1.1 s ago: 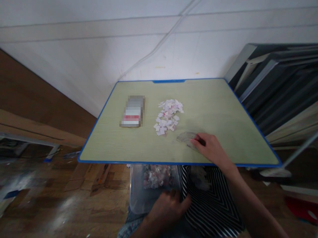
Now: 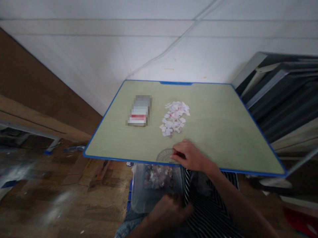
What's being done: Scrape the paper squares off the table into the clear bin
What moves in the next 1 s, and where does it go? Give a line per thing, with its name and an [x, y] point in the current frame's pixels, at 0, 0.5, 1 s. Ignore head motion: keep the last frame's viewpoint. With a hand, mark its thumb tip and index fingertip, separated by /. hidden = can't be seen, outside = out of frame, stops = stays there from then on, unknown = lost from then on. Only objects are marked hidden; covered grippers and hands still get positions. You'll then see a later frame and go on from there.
clear plastic protractor: [167, 157] [168, 152] [169, 145]
right hand: [171, 156]/[177, 160] [171, 152]/[179, 155] [174, 147]/[179, 151]

